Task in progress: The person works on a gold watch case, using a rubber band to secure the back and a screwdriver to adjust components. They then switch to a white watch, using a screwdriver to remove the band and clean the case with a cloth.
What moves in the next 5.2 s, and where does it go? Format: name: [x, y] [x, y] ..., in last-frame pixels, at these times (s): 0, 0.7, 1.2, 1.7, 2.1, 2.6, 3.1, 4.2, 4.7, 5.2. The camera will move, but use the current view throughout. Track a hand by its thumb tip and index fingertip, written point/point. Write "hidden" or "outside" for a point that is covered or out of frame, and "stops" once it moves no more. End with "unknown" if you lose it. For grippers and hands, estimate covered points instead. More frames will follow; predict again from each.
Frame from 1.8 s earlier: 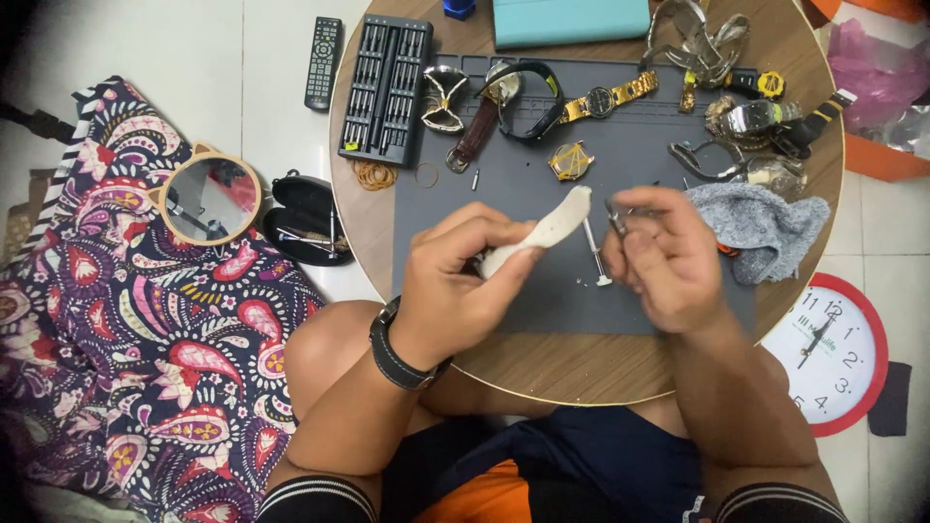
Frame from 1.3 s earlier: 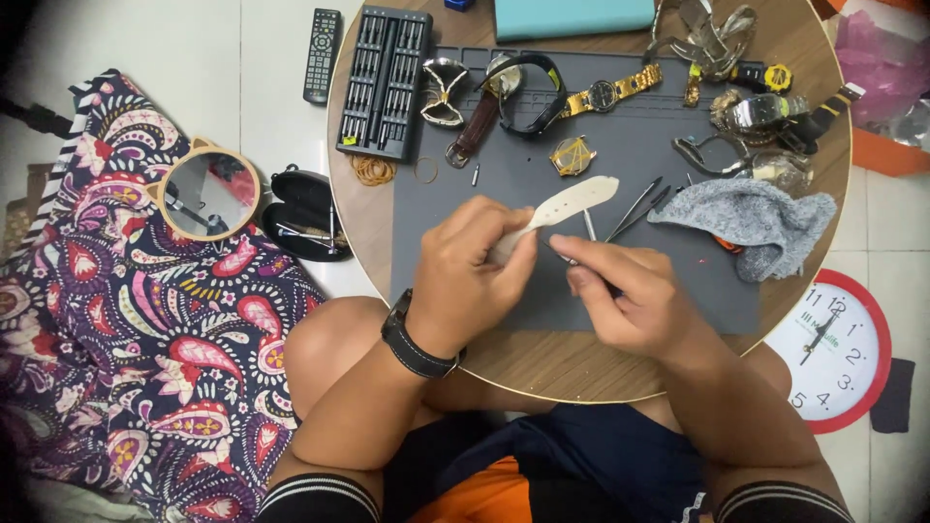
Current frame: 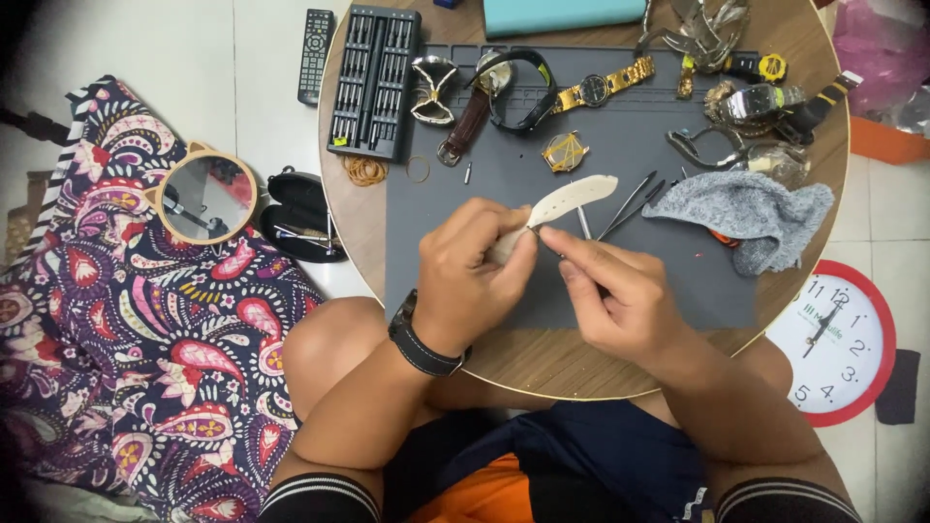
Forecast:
white-strap watch: [538, 216] [523, 219] [557, 203] [570, 189] stops
dark precision screwdriver: [578, 269] [603, 253] [603, 237] [590, 251] [590, 246] [588, 258] [595, 253] [589, 248] stops
left hand: [527, 225]/[530, 217] [534, 221]/[521, 206] [553, 228]/[558, 197] [555, 224]/[560, 227] [549, 220]/[555, 223] [565, 247]/[581, 234] [569, 232]/[570, 229] [571, 228]/[562, 223] [572, 228]/[563, 223] [561, 221]/[555, 212]
right hand: [571, 256]/[539, 230] [592, 239]/[570, 206] [587, 228]/[580, 209] [572, 243]/[560, 242] [573, 243]/[566, 235] [584, 241]/[572, 284] [569, 251]/[573, 235] [578, 238]/[551, 245] [565, 250]/[565, 238] [559, 248]/[571, 240]

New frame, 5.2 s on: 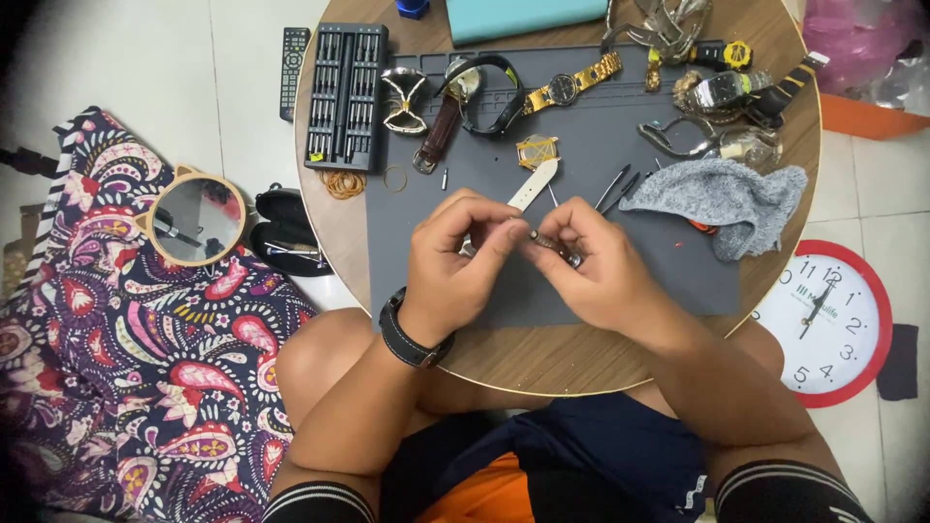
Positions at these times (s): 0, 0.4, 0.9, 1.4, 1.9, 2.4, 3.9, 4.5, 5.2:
dark precision screwdriver: [558, 248] [558, 243] [556, 244] [557, 241] [523, 283] [547, 256] [561, 238] [563, 246] [562, 247]
left hand: [526, 223]/[519, 214] [461, 205]/[488, 187] [514, 217]/[520, 216] [512, 217]/[516, 223] [409, 180]/[485, 174] [502, 211]/[514, 190] [510, 216]/[520, 208] [523, 228]/[537, 221] [519, 230]/[533, 224]
right hand: [533, 248]/[544, 240] [535, 242]/[544, 240] [535, 243]/[541, 242] [536, 239]/[538, 235] [497, 283]/[485, 253] [534, 252]/[526, 233] [547, 231]/[551, 223] [532, 252]/[555, 227] [544, 247]/[556, 235]

